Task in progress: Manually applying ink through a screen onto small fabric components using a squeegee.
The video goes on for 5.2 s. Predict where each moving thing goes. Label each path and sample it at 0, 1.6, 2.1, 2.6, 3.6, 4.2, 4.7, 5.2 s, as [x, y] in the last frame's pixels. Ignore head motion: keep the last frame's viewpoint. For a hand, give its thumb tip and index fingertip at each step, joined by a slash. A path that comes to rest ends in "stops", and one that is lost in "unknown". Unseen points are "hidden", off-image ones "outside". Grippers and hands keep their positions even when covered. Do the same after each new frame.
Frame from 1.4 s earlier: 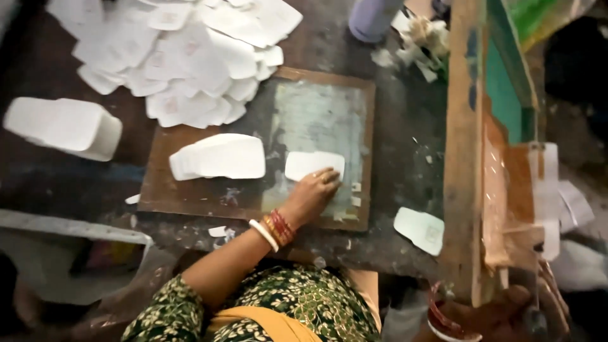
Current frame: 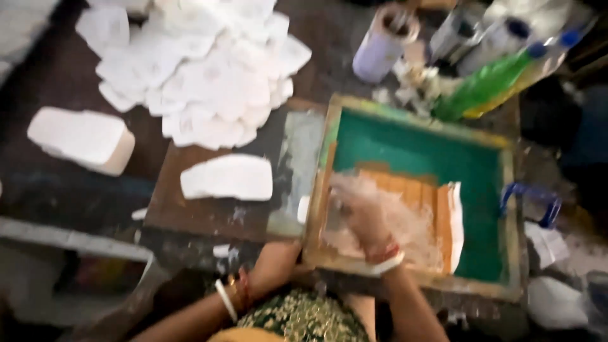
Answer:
wooden printing screen with green mesh: [418, 198] hidden hidden hidden [409, 192] [411, 191] [432, 176] [452, 168]
small ink-covered squeegee: [340, 198] hidden hidden hidden [343, 237] [343, 244] [409, 254] [480, 263]
white fabric piece: [303, 209] [301, 149] [220, 85] [220, 85] [220, 85] [220, 85] [220, 85] hidden
white fabric piece: hidden hidden [268, 188] [317, 199] [303, 210] [303, 210] [322, 214] [191, 75]
white fabric piece: hidden hidden [243, 177] [277, 192] [277, 192] [277, 192] [277, 192] [304, 196]
left hand: [312, 267]/[297, 254] [289, 157]/[285, 153] [282, 199]/[282, 194] [337, 227]/[343, 215] [313, 268]/[300, 253] [313, 272]/[305, 259] [307, 192]/[303, 189] [318, 218]/[327, 206]

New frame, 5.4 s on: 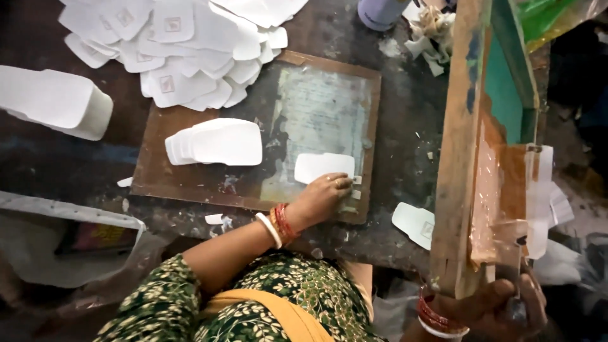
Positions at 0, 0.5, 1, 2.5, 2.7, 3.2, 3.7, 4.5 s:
wooden printing screen with green mesh: [489, 138] [469, 142] [420, 145] [466, 134] [477, 133] [485, 125] [482, 138] [485, 143]
small ink-covered squeegee: [509, 247] [444, 236] [341, 203] [460, 240] [488, 235] [504, 237] [507, 245] [501, 238]
white fabric piece: [324, 168] [326, 181] [326, 181] [335, 197] [321, 168] [175, 54] stops
white fabric piece: hidden hidden hidden hidden [225, 140] [231, 135] [246, 142] [322, 176]
left hand: [341, 197]/[350, 189] [338, 241]/[342, 237] [312, 230]/[292, 223] [316, 180]/[319, 176] [303, 160]/[304, 154] [267, 161]/[263, 146] [273, 172]/[274, 170] [340, 206]/[348, 200]
right hand: [512, 285]/[525, 283] [456, 256]/[462, 250] [343, 202]/[348, 199] [468, 262]/[479, 257] [460, 255]/[478, 257] [484, 261]/[508, 262] [512, 277]/[530, 275] [507, 271]/[518, 268]

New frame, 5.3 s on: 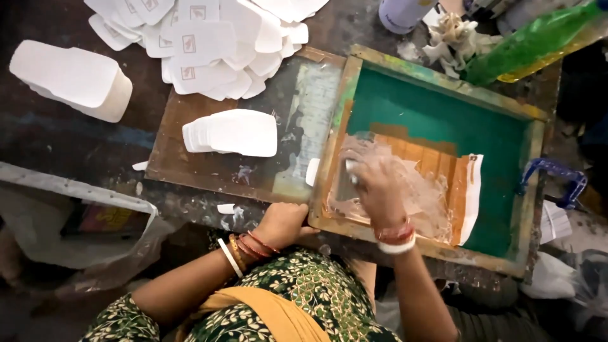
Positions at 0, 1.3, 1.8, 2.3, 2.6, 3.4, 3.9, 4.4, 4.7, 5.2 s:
wooden printing screen with green mesh: [429, 161] [489, 141] [489, 147] [467, 144] [425, 166] [455, 148] [467, 138] [478, 139] [479, 143] [467, 147]
small ink-covered squeegee: [351, 169] [505, 240] [507, 241] [447, 231] [348, 200] [421, 230] [447, 233] [473, 234] [492, 241] [459, 233]
white fabric piece: [244, 132] [241, 134] [335, 165] [329, 174] [329, 174] [336, 183] [264, 20] [257, 10] stops
white fabric piece: hidden hidden [243, 138] [243, 138] [243, 138] [243, 138] [243, 138] [295, 171] [333, 170] [324, 182]
left hand: [316, 233]/[297, 221] [271, 160]/[270, 156] [339, 200]/[352, 191] [338, 235]/[351, 230] [316, 235]/[300, 224] [335, 207]/[337, 191] [265, 121]/[255, 108] [309, 198]/[315, 189] [344, 202]/[353, 194] [347, 226]/[355, 223]
right hand: [356, 184]/[350, 172] [486, 271]/[505, 268] [509, 273]/[521, 272] [452, 249]/[463, 246] [352, 212]/[348, 200] [426, 244]/[432, 239] [459, 259]/[468, 252] [480, 264]/[491, 259] [490, 269]/[504, 268] [468, 258]/[478, 253]

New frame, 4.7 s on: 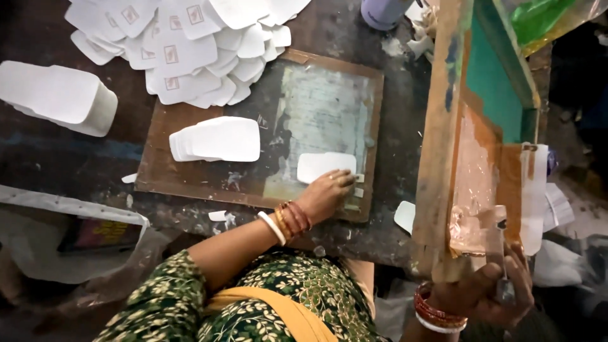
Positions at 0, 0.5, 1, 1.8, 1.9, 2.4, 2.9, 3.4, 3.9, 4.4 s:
wooden printing screen with green mesh: [480, 133] [467, 137] [425, 158] [456, 142] [459, 141] [463, 136] [471, 134] [488, 139] [498, 139] [426, 163]
small ink-covered squeegee: [495, 236] [461, 228] [349, 162] [421, 229] [426, 231] [445, 229] [466, 236] [503, 237] [486, 247] [352, 178]
white fabric piece: [327, 167] [310, 184] [310, 184] [336, 181] [333, 183] [323, 134] [226, 71] stops
white fabric piece: [228, 139] [228, 139] [228, 139] [228, 139] [228, 139] [228, 139] [230, 137] [325, 167] [325, 174] [302, 174]
left hand: [344, 198]/[353, 189] [347, 222]/[355, 219] [314, 234]/[296, 221] [312, 171]/[309, 163] [306, 162]/[303, 158] [297, 142]/[293, 138] [262, 161]/[264, 158] [340, 200]/[350, 190] [344, 207]/[349, 205] [312, 231]/[293, 216]
right hand: [493, 266]/[508, 264] [470, 254]/[481, 249] [349, 173]/[346, 164] [432, 251]/[440, 245] [438, 253]/[446, 247] [454, 254]/[460, 251] [469, 268]/[484, 262] [506, 274]/[520, 270] [488, 265]/[499, 259] [349, 182]/[351, 175]

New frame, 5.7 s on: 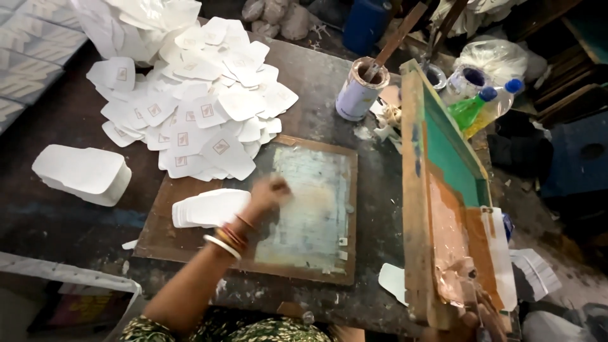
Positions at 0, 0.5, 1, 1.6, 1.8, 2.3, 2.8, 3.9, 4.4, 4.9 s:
wooden printing screen with green mesh: [448, 199] [450, 197] [454, 192] [445, 199] [428, 204] [392, 222] [388, 218] hidden hidden [441, 201]
small ink-covered squeegee: [463, 285] [467, 283] [476, 280] [463, 283] [423, 285] [332, 270] [323, 262] hidden hidden [456, 286]
white fabric piece: [224, 206] [230, 203] [315, 218] [318, 234] [303, 222] [303, 222] [303, 222] hidden hidden hidden
white fabric piece: hidden hidden [223, 210] [223, 210] [223, 210] [223, 210] [223, 210] [224, 204] [307, 220] [314, 239]
left hand: [283, 192]/[280, 189] [251, 222]/[252, 214] [325, 250]/[338, 233] [331, 274]/[339, 270] [332, 308]/[339, 305] [300, 303]/[281, 293] [300, 300]/[280, 290] [246, 229]/[243, 213] [324, 245]/[332, 234] [328, 264]/[336, 258]

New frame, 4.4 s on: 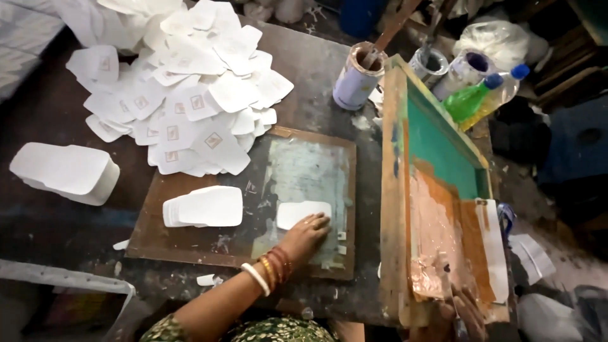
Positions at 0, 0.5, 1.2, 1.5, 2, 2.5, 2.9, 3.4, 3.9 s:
wooden printing screen with green mesh: hidden [445, 195] [404, 224] [442, 215] [443, 190] [444, 189] [452, 191] [459, 195] [455, 192]
small ink-covered squeegee: hidden [459, 283] [382, 259] [436, 280] [464, 273] [471, 277] [469, 268] [472, 270] [486, 266]
white fabric piece: [304, 215] [312, 235] [299, 264] [299, 264] [308, 228] stops
left hand: [322, 238]/[329, 228] [326, 258]/[334, 252] [304, 290]/[290, 283] [335, 296]/[352, 272] [317, 248]/[330, 239] [324, 258]/[333, 251] [277, 294]/[286, 289] [230, 271]/[229, 258] [226, 272]/[226, 263]

